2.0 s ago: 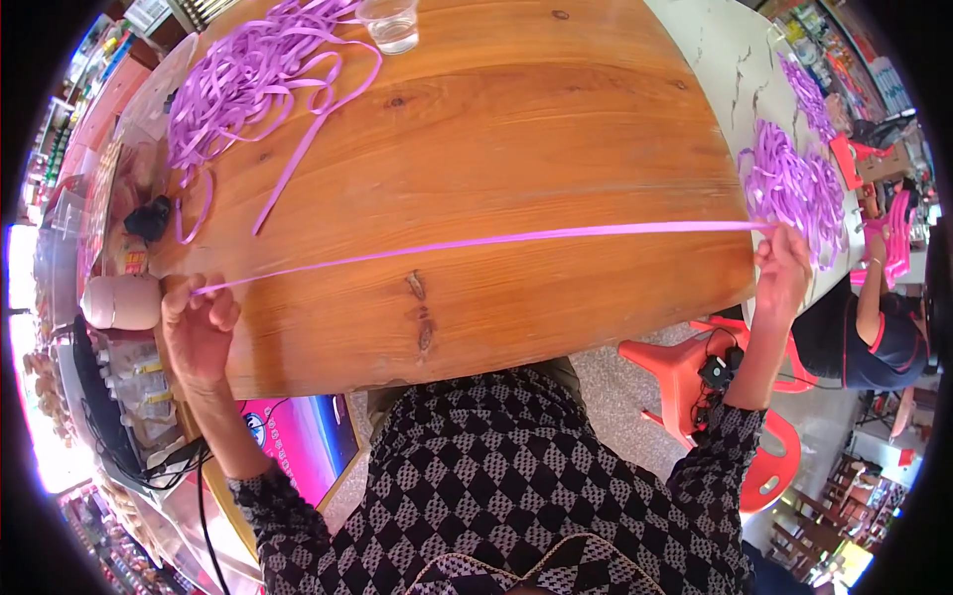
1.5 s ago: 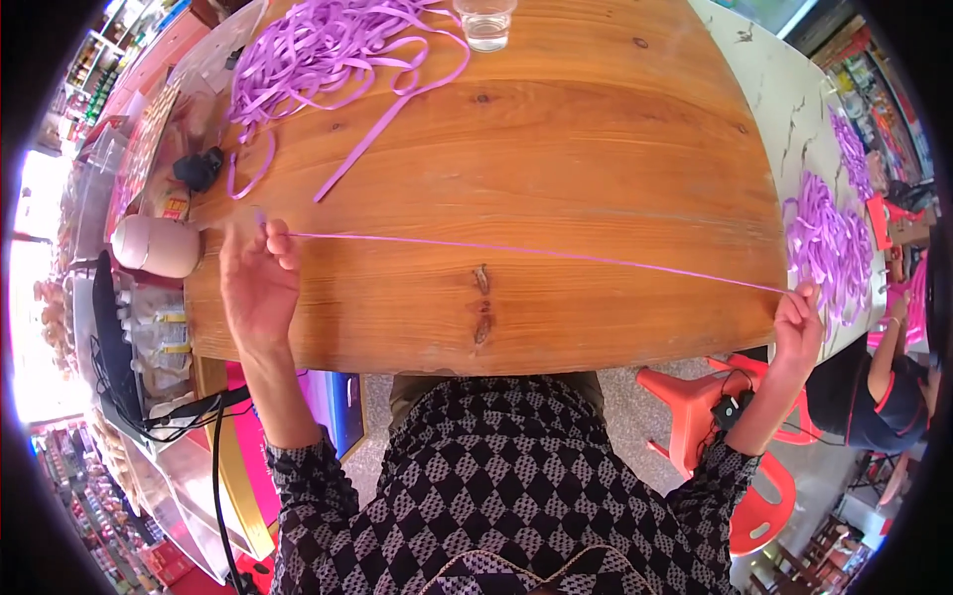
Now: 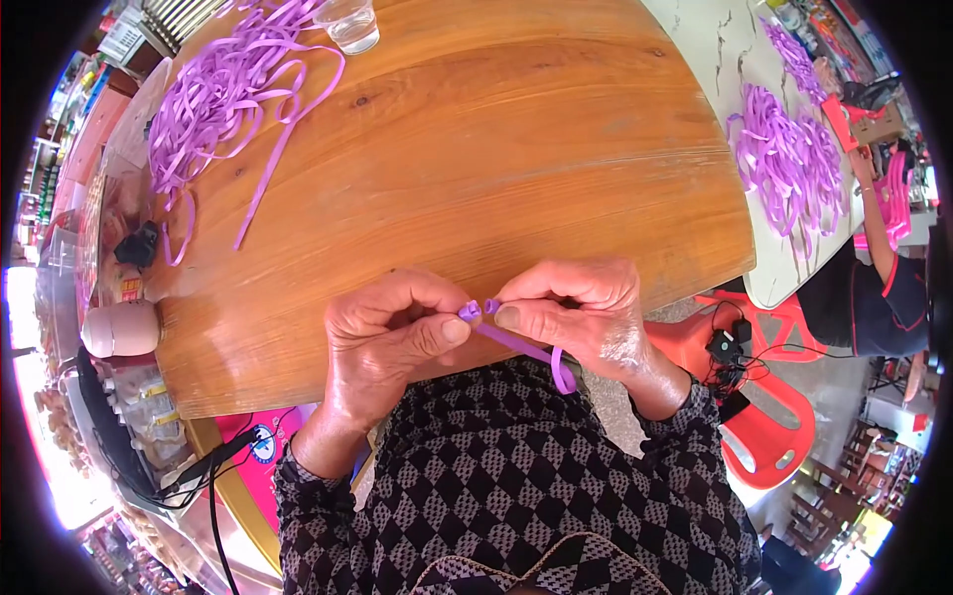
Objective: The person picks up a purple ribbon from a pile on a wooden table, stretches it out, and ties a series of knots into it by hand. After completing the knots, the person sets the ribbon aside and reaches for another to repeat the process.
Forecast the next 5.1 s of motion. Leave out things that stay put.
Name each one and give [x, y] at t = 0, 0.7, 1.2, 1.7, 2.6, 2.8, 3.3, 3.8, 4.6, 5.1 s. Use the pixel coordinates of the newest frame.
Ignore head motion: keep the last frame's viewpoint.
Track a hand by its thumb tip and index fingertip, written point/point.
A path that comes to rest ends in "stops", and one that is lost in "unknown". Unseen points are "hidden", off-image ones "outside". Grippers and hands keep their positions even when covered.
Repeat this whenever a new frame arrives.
purple ribbon with clasp ends: [521, 347] [522, 359] [520, 355] [498, 355] [489, 359] [487, 360] [485, 357] [489, 301] [490, 303] [487, 310]
left hand: [465, 324]/[457, 311] [477, 329]/[459, 319] [476, 320]/[458, 317] [482, 326]/[475, 305] [474, 330]/[476, 307] [466, 330]/[474, 312] [476, 323]/[472, 301] [483, 308]/[481, 294] [481, 309]/[475, 302] [462, 326]/[467, 301]
right hand: [503, 317]/[503, 306] [515, 287]/[513, 277] [510, 322]/[508, 300] [512, 315]/[512, 300] [502, 318]/[505, 304] [499, 319]/[498, 309] [499, 314]/[498, 302] [503, 307]/[501, 297] [501, 302]/[503, 305] [497, 312]/[501, 306]

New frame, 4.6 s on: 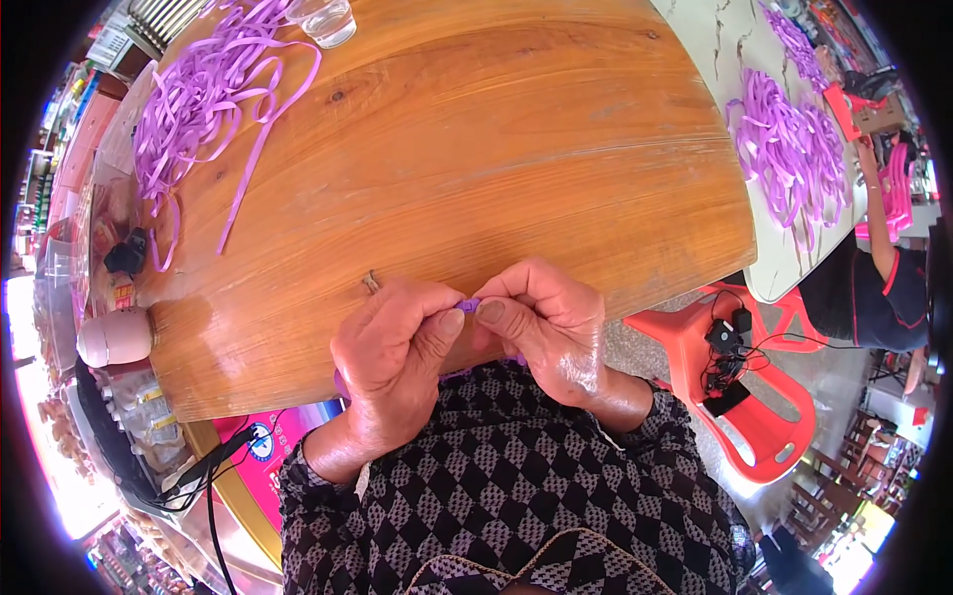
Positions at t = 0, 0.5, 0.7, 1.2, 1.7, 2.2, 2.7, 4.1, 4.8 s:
purple ribbon with clasp ends: [469, 306] [465, 311] [469, 321] [464, 301] [477, 300] [474, 306] [459, 271] [429, 311] [155, 359]
left hand: [460, 313]/[453, 306] [441, 331]/[444, 305] [438, 356]/[450, 308] [455, 316]/[449, 290] [469, 307]/[454, 291] [463, 312]/[452, 299] [443, 284]/[446, 276] [430, 283]/[448, 297] [147, 239]/[144, 242]
right hand: [481, 305]/[484, 308] [479, 315]/[482, 307] [478, 321]/[485, 313] [470, 308]/[480, 304] [482, 302]/[492, 302] [479, 312]/[490, 311] [472, 255]/[478, 277] [470, 301]/[470, 295] [462, 255]/[455, 236]

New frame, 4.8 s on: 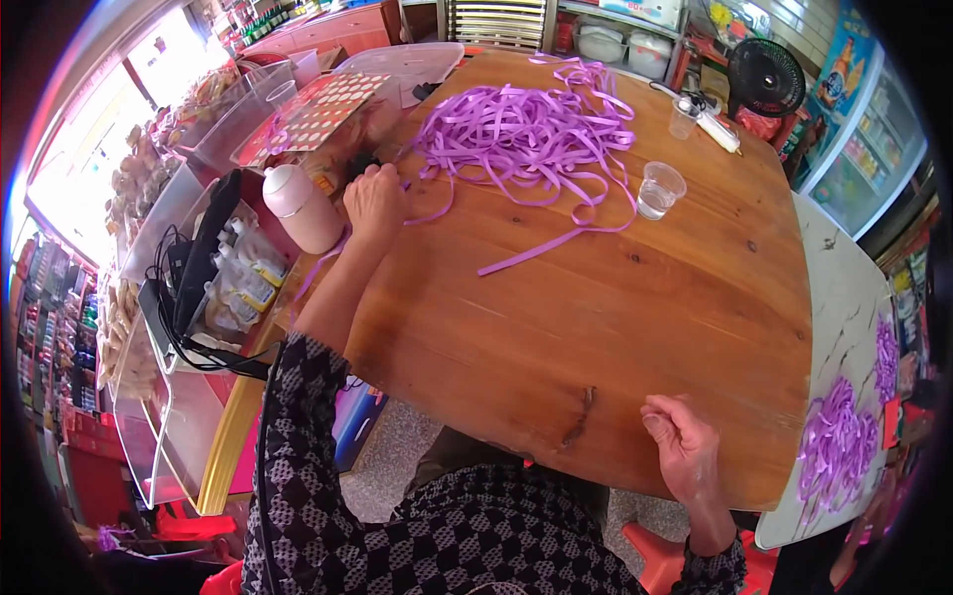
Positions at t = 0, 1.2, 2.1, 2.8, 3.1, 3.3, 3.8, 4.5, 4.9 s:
purple ribbon with clasp ends: [320, 265] [482, 243] stops
purple ribbon with clasp ends: [448, 201] [505, 247] [613, 351] [660, 361] [676, 367] [657, 356] [595, 350] [631, 405] [622, 401]
left hand: [396, 182]/[389, 181] [544, 281]/[542, 288] [501, 242]/[509, 217] [555, 233]/[550, 234] [607, 327]/[604, 315] [603, 345]/[604, 333] [565, 351]/[572, 332] [641, 396]/[645, 388] [624, 396]/[624, 391]
right hand: [653, 415]/[655, 402] [555, 296]/[552, 278] [751, 512]/[754, 507] [791, 492]/[785, 498] [749, 438]/[749, 436] [699, 403]/[697, 387] [633, 374]/[635, 369] [638, 404]/[655, 391] [637, 413]/[647, 397]

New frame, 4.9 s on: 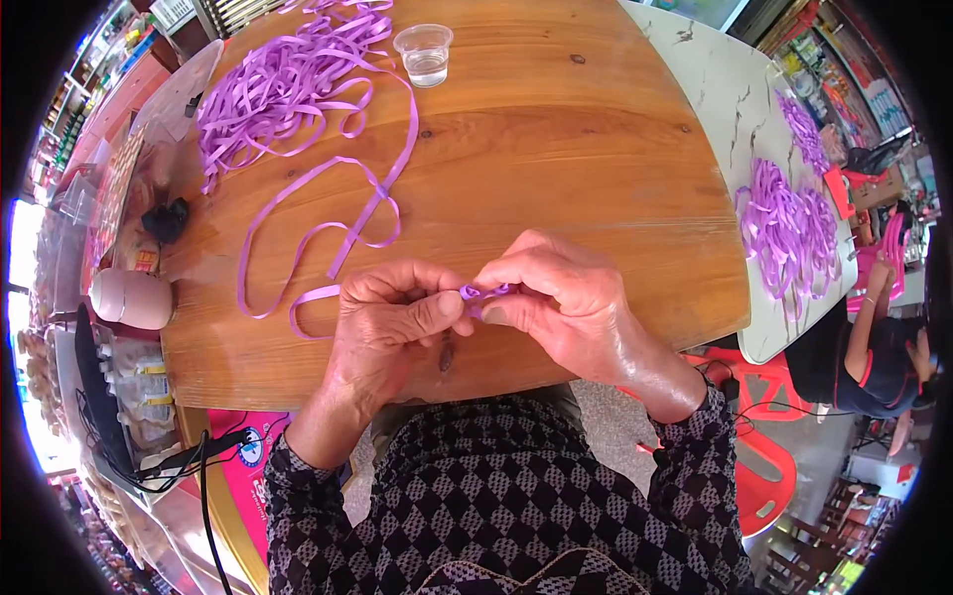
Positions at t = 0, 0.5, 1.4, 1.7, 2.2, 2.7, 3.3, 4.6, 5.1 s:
purple ribbon with clasp ends: [474, 297] [475, 311] [456, 304] [447, 263] [451, 278] [446, 289] [400, 352] [446, 389] [454, 390]
left hand: [459, 296]/[462, 289] [460, 278]/[465, 278] [176, 271]/[185, 267] [179, 290]/[181, 285] [187, 311]/[188, 308] [197, 296]/[199, 294] [216, 281]/[233, 269] [313, 254]/[316, 243] [266, 249]/[278, 231]
right hand: [493, 306]/[489, 283] [484, 317]/[483, 282] [782, 238]/[771, 236] [777, 240]/[768, 235] [753, 229]/[750, 232] [739, 239]/[737, 244] [588, 223]/[584, 193] [381, 244]/[381, 195] [360, 292]/[362, 289]

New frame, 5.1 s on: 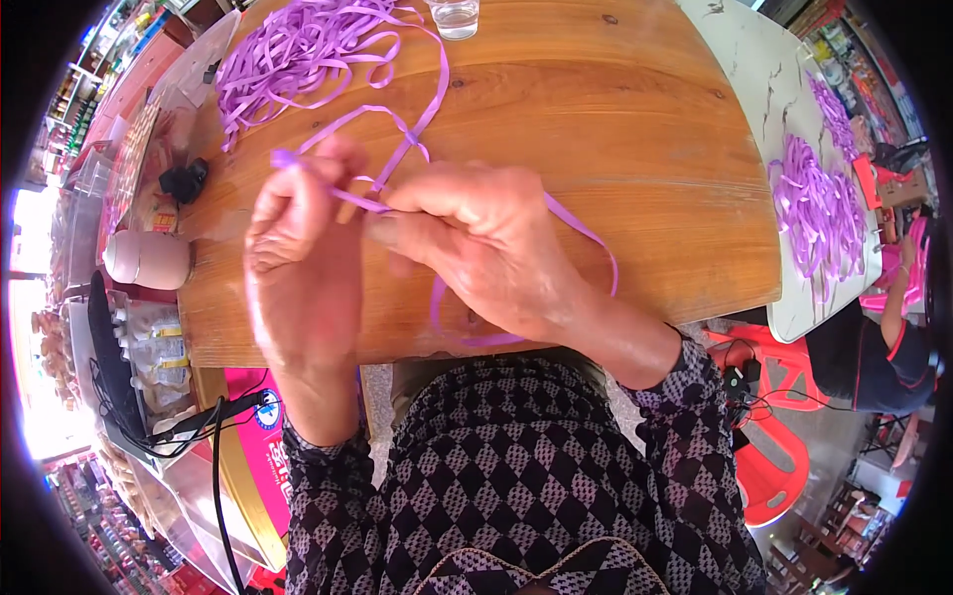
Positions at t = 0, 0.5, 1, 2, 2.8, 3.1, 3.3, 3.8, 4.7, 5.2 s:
purple ribbon with clasp ends: [484, 339] [454, 233] [402, 219] [518, 219] [529, 249] [533, 245] [476, 251] [468, 248] [477, 237] [474, 236]
left hand: [285, 188]/[298, 169] [150, 261]/[153, 249] [162, 267]/[166, 255] [169, 274]/[168, 274] [211, 262]/[217, 249] [497, 283]/[494, 281] [519, 302]/[515, 296] [504, 301]/[498, 300] [516, 307]/[509, 295] [520, 306]/[517, 290]
right hand: [385, 232]/[387, 230] [620, 243]/[615, 234] [701, 213]/[694, 201] [737, 215]/[740, 200] [728, 215]/[722, 207] [588, 279]/[585, 280] [553, 297]/[551, 296] [542, 305]/[546, 299] [546, 305]/[551, 297] [547, 304]/[540, 290]

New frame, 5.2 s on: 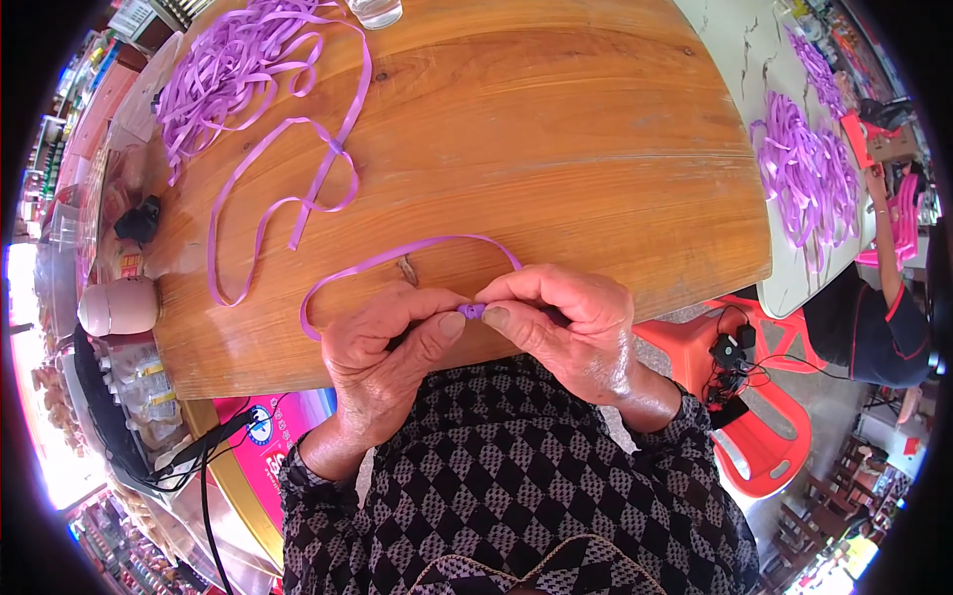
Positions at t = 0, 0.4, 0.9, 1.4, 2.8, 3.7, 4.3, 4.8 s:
purple ribbon with clasp ends: [232, 181] [232, 181] [232, 181] [232, 181] [232, 181] [222, 251] [135, 205] [193, 235]
purple ribbon with clasp ends: [402, 250] [399, 246] [391, 245] [331, 316] [480, 304] [365, 293] [134, 208] [189, 242]
left hand: [460, 323]/[458, 303] [465, 325]/[462, 307] [469, 328]/[465, 313] [476, 325]/[467, 315] [475, 314]/[471, 303] [347, 131]/[330, 128] [52, 177]/[52, 167] [146, 134]/[147, 135]
right hand: [491, 317]/[483, 301] [488, 319]/[489, 301] [491, 317]/[502, 308] [486, 323]/[500, 315] [499, 304]/[491, 297] [520, 246]/[515, 228] [489, 194]/[484, 182] [470, 195]/[472, 186]

